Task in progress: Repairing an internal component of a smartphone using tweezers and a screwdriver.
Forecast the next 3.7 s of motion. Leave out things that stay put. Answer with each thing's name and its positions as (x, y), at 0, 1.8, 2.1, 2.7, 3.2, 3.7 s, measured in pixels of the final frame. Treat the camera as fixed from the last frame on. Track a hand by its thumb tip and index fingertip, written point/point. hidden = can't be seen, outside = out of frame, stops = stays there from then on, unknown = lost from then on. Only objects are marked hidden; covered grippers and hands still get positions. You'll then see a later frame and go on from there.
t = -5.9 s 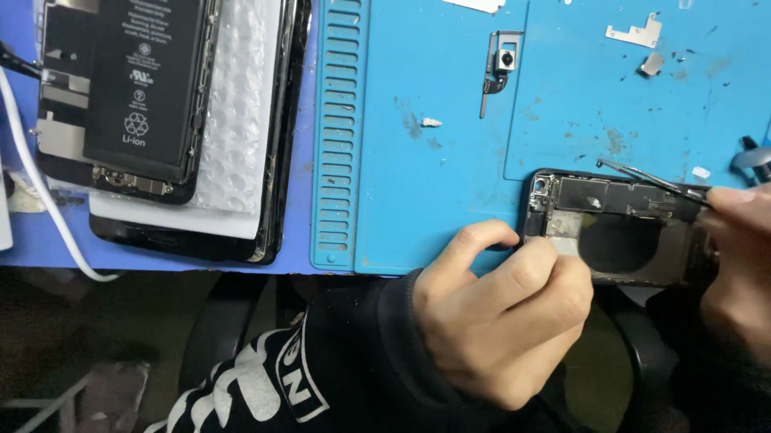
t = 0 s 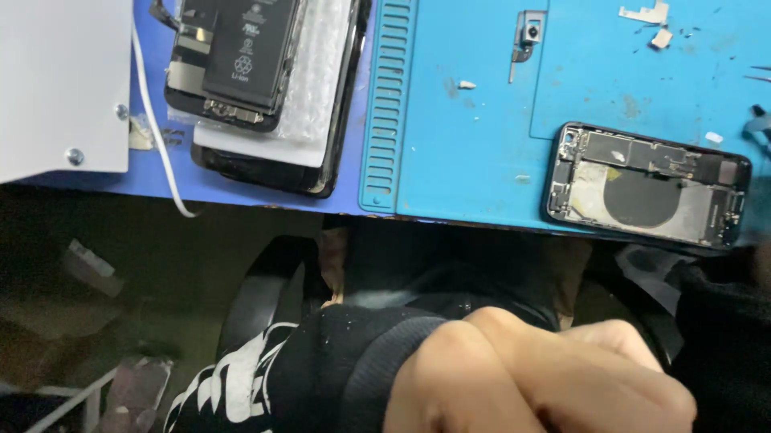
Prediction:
opened black smartphone chassis: (647, 189) outside outside outside outside outside
black curved tweezers: (761, 73) hidden outside outside outside outside
left hand: outside (660, 111)/(702, 75) (666, 106)/(700, 52) (653, 102)/(685, 54) (662, 100)/(697, 52) (664, 102)/(692, 52)

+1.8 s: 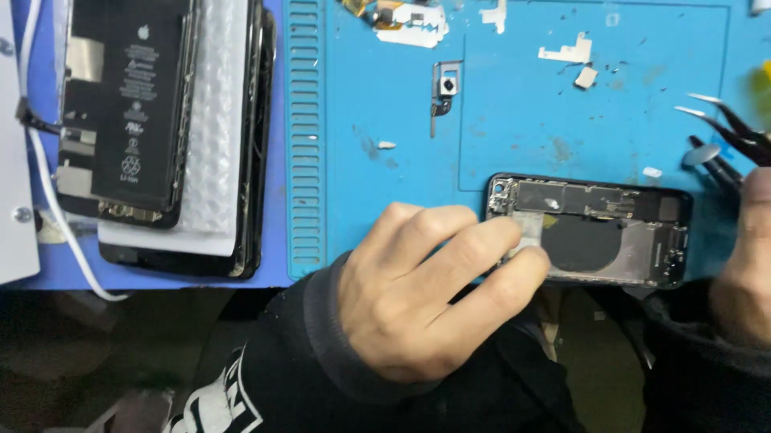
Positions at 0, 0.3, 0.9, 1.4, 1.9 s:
opened black smartphone chassis: (587, 231) (617, 189) (606, 175) (619, 175) (611, 177)
black curved tweezers: hidden (695, 104) (674, 91) (678, 82) (650, 84)
left hand: (508, 281)/(535, 257) (514, 273)/(540, 225) (510, 261)/(531, 221) (516, 261)/(539, 222) (515, 267)/(535, 222)

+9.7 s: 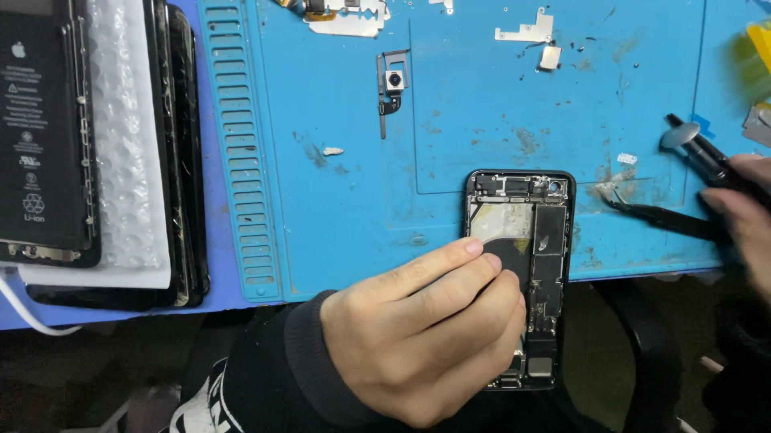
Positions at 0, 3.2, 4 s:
dark precision screwdriver with gray cap: (720, 168) hidden (676, 389)
left hand: (480, 322)/(508, 305) (524, 354)/(523, 344) (512, 357)/(530, 322)
right hand: (716, 192)/(734, 168) (684, 305)/(687, 246) (608, 361)/(630, 323)

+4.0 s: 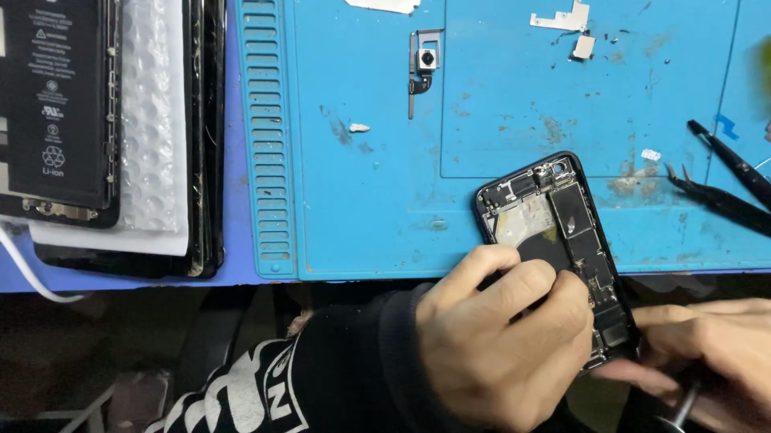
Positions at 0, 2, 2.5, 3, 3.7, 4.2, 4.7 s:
opened black smartphone chassis: (557, 265) (542, 226) (537, 247) (535, 250) (535, 241) (536, 246) (531, 247)
dark precision screwdriver with gray cap: (687, 401) hidden (711, 212) (601, 230) (608, 213) (606, 228) (588, 227)
left hand: (542, 348)/(562, 314) (539, 311)/(535, 304) (469, 329)/(497, 316) (478, 321)/(510, 317) (482, 318)/(496, 312) (483, 317)/(503, 308) (484, 311)/(508, 314)

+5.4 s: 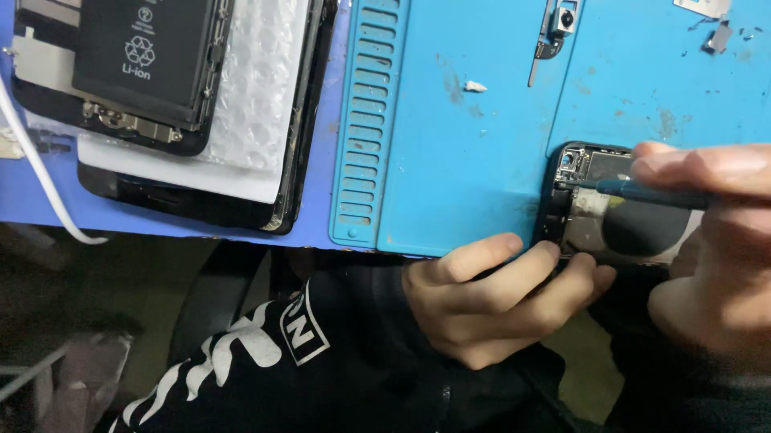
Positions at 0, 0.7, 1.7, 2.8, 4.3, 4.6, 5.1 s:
opened black smartphone chassis: (642, 210) (639, 207) (644, 208) (663, 217) (654, 214) stops
dark precision screwdriver with gray cap: (681, 197) (675, 192) (689, 199) (696, 213) (702, 196) (696, 187) (696, 194)
left hand: (557, 266)/(598, 266) (552, 272)/(602, 262) (561, 268)/(599, 264) (578, 270)/(613, 275) (570, 267)/(595, 275) (558, 268)/(607, 269) (565, 270)/(606, 271)
right hand: (726, 209)/(706, 208) (750, 209)/(723, 187) (713, 222)/(689, 177) (762, 240)/outside (756, 199)/(735, 185) (761, 182)/(751, 136) (730, 207)/(735, 172)

